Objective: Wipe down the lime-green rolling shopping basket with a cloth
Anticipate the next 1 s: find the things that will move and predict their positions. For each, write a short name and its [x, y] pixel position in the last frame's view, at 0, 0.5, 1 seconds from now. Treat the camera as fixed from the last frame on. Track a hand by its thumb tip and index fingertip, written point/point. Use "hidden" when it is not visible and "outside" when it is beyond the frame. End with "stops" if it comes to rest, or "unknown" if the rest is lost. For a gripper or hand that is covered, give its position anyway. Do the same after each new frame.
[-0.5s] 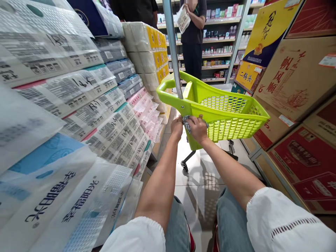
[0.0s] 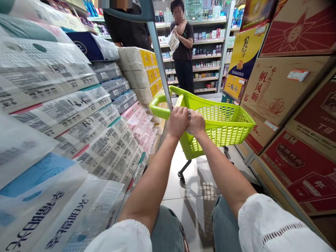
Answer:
blue and white striped cloth: [190, 120] [203, 123] [212, 125]
right hand: [187, 113]/[188, 114] [204, 119]/[203, 117] [213, 121]/[212, 118]

